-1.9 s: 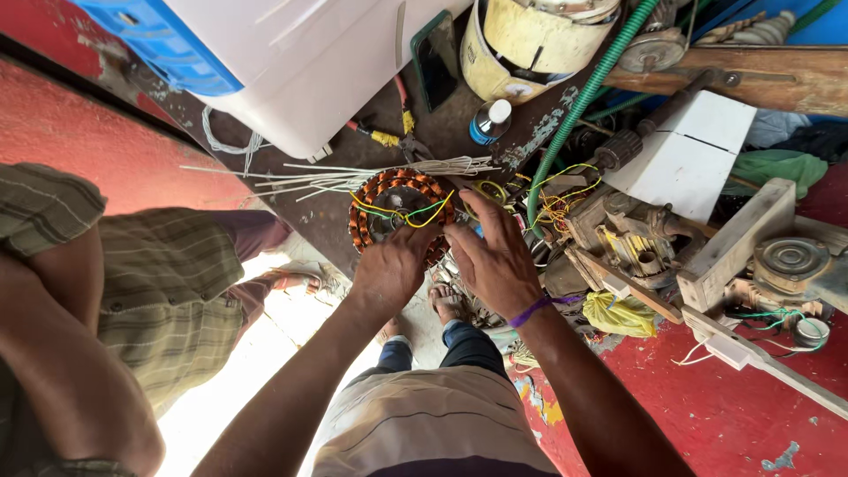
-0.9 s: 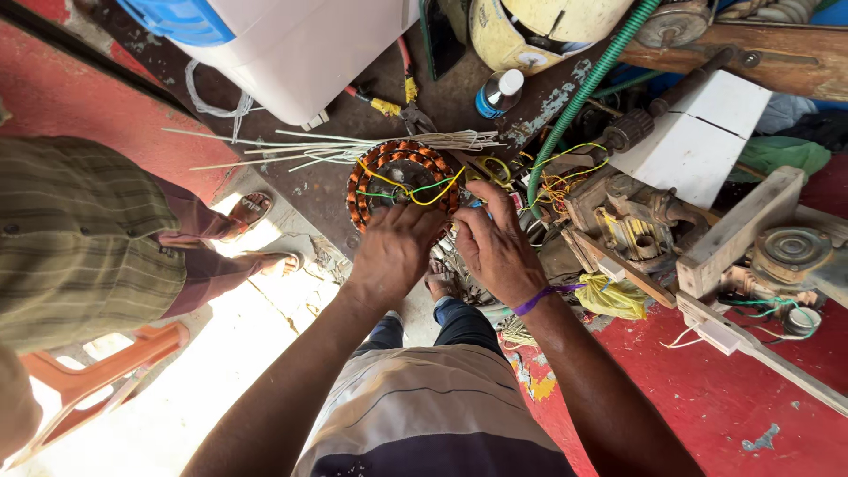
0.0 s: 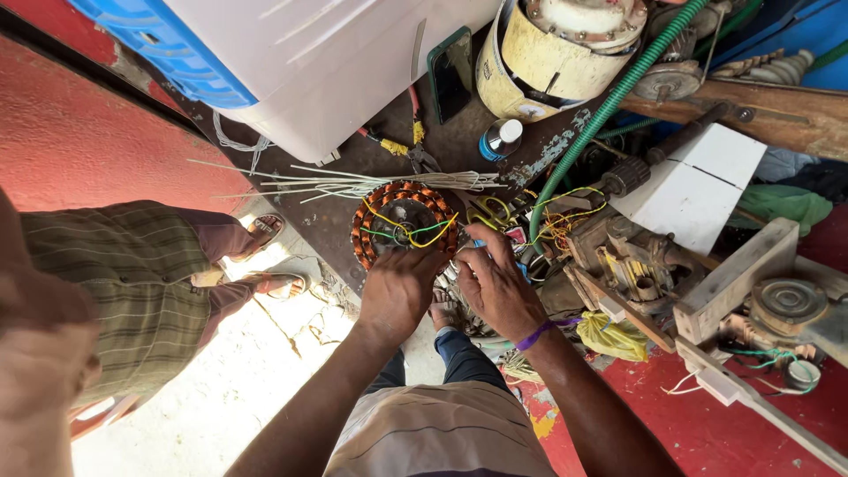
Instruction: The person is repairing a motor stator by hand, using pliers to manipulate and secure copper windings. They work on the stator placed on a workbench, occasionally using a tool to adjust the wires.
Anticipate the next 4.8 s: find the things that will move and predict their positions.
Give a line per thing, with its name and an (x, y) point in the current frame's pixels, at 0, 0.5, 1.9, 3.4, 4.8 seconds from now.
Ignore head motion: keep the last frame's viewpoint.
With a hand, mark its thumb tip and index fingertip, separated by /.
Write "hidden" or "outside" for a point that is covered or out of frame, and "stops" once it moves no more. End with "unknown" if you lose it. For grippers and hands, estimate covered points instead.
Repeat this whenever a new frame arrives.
scissors with yellow-green handles: (477, 204) (477, 204) (489, 272) (570, 289) (368, 369)
copper-wound motor stator: (404, 228) (404, 230) (402, 232) (408, 248) (408, 248)
left hand: (437, 270)/(444, 255) (446, 264)/(445, 251) (450, 249)/(452, 224) (260, 262)/(268, 263) (294, 259)/(296, 249)
right hand: (462, 271)/(464, 256) (476, 255)/(477, 247) (482, 300)/(472, 277) (568, 309)/(558, 287) (375, 422)/(371, 381)

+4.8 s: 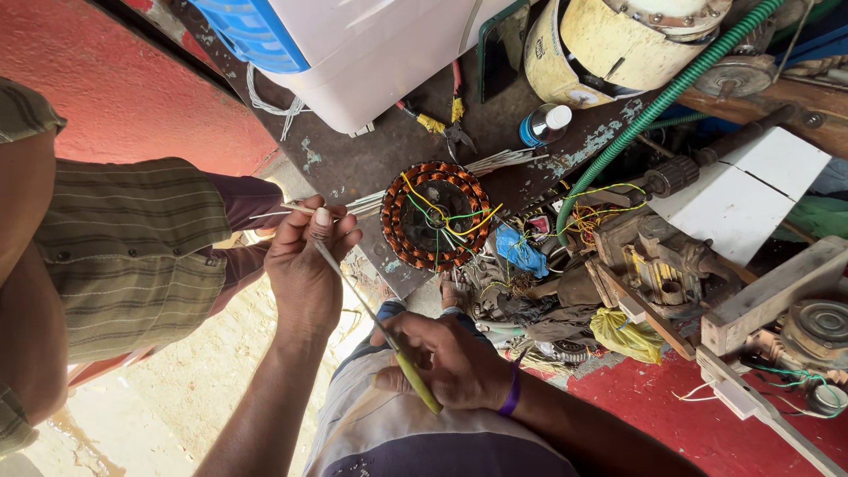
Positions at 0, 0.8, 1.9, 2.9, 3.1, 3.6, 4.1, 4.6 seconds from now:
scissors with yellow-green handles: (384, 334) (373, 277) (338, 319) (348, 312) (354, 284) (344, 246) (326, 249) (348, 241)
long white insulation sleeve: (302, 211) (310, 217) (347, 250) (361, 248) (356, 252) hidden hidden hidden
short thin white sleeve piece: hidden hidden hidden hidden (309, 277) (342, 266) (337, 252) (344, 247)
left hand: (317, 216)/(321, 206) (319, 239)/(332, 228) (331, 275)/(330, 264) (332, 276)/(338, 267) (328, 275)/(330, 266) (309, 277)/(316, 268) (337, 261)/(346, 256) (336, 254)/(346, 249)
right hand: (383, 386)/(381, 346) (383, 290)/(368, 304) (349, 331)/(362, 339) (363, 326)/(377, 337) (361, 308)/(360, 282) (358, 267)/(358, 238) (344, 258)/(344, 233) (358, 254)/(358, 228)

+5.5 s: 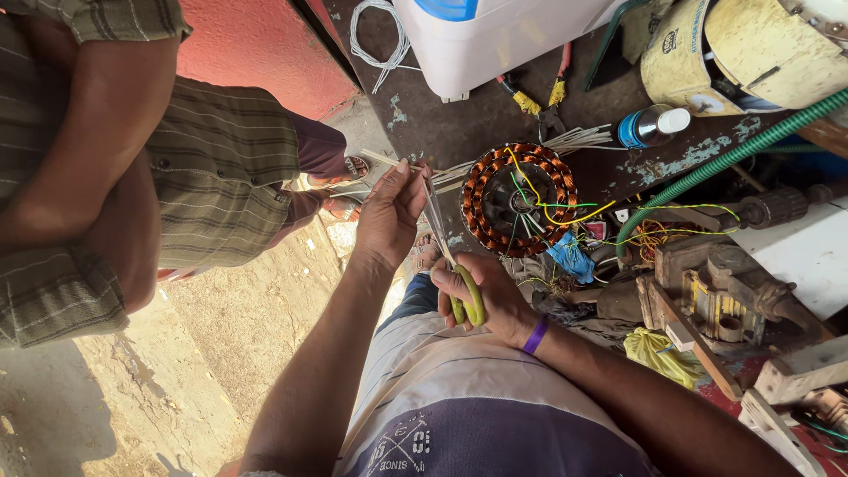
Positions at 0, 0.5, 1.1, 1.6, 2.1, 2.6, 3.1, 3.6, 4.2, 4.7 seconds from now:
scissors with yellow-green handles: (448, 258) (444, 198) (536, 310) (589, 191) (594, 163) stops
short thin white sleeve piece: hidden hidden hidden hidden hidden hidden hidden (578, 249) (566, 255) (545, 237)
thick cream sleeve piece: (384, 159) (415, 152) (383, 90) (397, 193) (616, 248) (579, 174) (571, 193) (571, 193) (571, 193) hidden
left hand: (399, 169)/(410, 167) (416, 162)/(436, 166) (385, 103)/(392, 101) (392, 206)/(394, 205) (554, 283)/(555, 279) (518, 270)/(515, 256) (490, 264)/(489, 247) (496, 241)/(520, 223) (505, 240)/(523, 222) (523, 242)/(530, 223)
right hand: (436, 272)/(434, 279) (444, 197)/(421, 220) (526, 338)/(538, 296) (588, 217)/(598, 195) (571, 275)/(552, 267) (556, 183)/(557, 187) (558, 181)/(557, 178) (583, 254)/(591, 222) (561, 262)/(562, 246) (544, 236)/(549, 232)

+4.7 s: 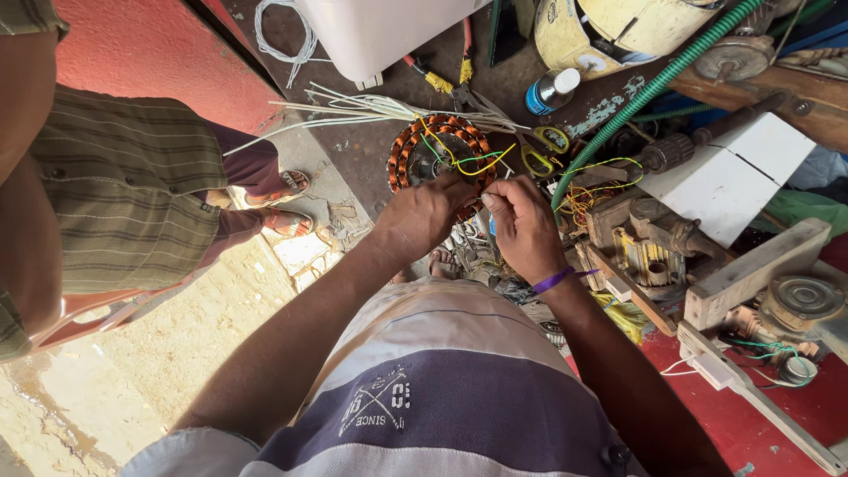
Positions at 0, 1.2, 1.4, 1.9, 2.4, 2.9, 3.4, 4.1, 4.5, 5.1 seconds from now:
short thin white sleeve piece: (488, 199) (510, 175) (507, 179) (494, 192) (475, 190) (465, 191) (470, 208) hidden hidden hidden
left hand: (470, 209)/(473, 191) (471, 194)/(472, 181) (472, 196)/(472, 182) (460, 208)/(461, 176) (447, 215)/(458, 164) (441, 210)/(451, 185) (444, 207)/(453, 183) (458, 216)/(479, 201) (456, 214)/(479, 194) (467, 211)/(477, 194)
right hand: (486, 197)/(491, 195) (506, 174)/(527, 152) (499, 177)/(514, 165) (485, 197)/(504, 176) (465, 190)/(481, 167) (464, 200)/(487, 165) (479, 231)/(492, 210) (482, 218)/(504, 210) (483, 223)/(502, 203) (491, 198)/(496, 191)

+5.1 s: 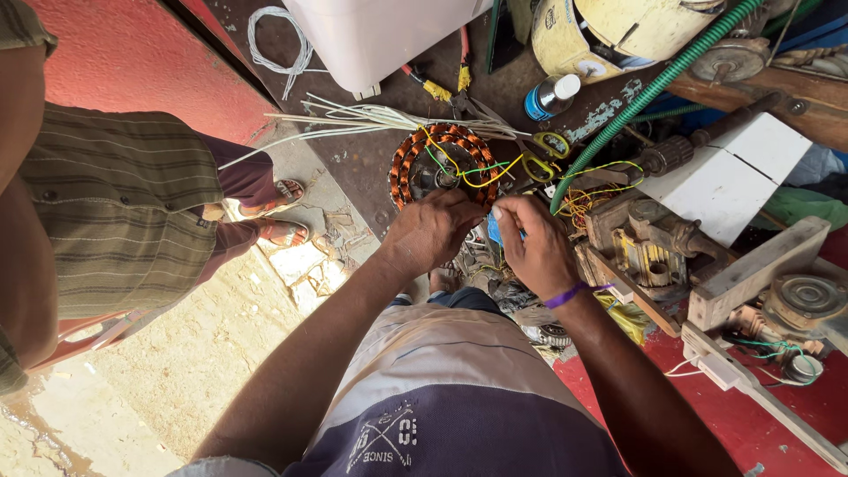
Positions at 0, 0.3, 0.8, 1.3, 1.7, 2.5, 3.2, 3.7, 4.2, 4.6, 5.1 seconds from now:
right hand: (496, 212)/(501, 205) (492, 200)/(490, 198) (486, 225)/(481, 223) (488, 229)/(488, 222) (489, 228)/(489, 222) (486, 222)/(484, 218) (488, 226)/(488, 225) (491, 207)/(492, 207) (486, 222)/(485, 220) stops

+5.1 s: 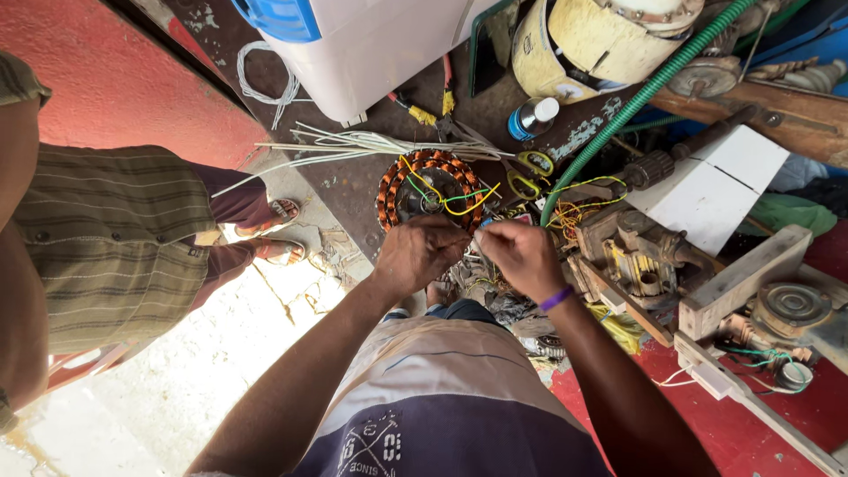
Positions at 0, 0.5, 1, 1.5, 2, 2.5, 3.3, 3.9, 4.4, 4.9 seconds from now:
scissors with yellow-green handles: (510, 160) (510, 160) (510, 160) (510, 160) (510, 160) (519, 160) (492, 263) (486, 245) (515, 186) (512, 144)
copper-wound motor stator: (429, 199) (430, 203) (428, 203) (428, 203) (430, 198) (433, 194) (420, 177) (417, 177) (424, 182) (433, 185)
left hand: (461, 250)/(465, 239) (462, 253)/(466, 239) (465, 254)/(469, 242) (464, 253)/(468, 240) (462, 253)/(466, 241) (458, 246)/(472, 223) (461, 222)/(462, 209) (462, 225)/(461, 210) (454, 236)/(462, 214) (446, 232)/(457, 207)
right hand: (478, 246)/(476, 243) (477, 250)/(476, 245) (477, 236)/(478, 235) (478, 246)/(477, 245) (479, 243)/(476, 244) (531, 186)/(531, 155) (476, 311)/(480, 279) (473, 278)/(476, 257) (504, 217)/(521, 199) (497, 223)/(500, 209)

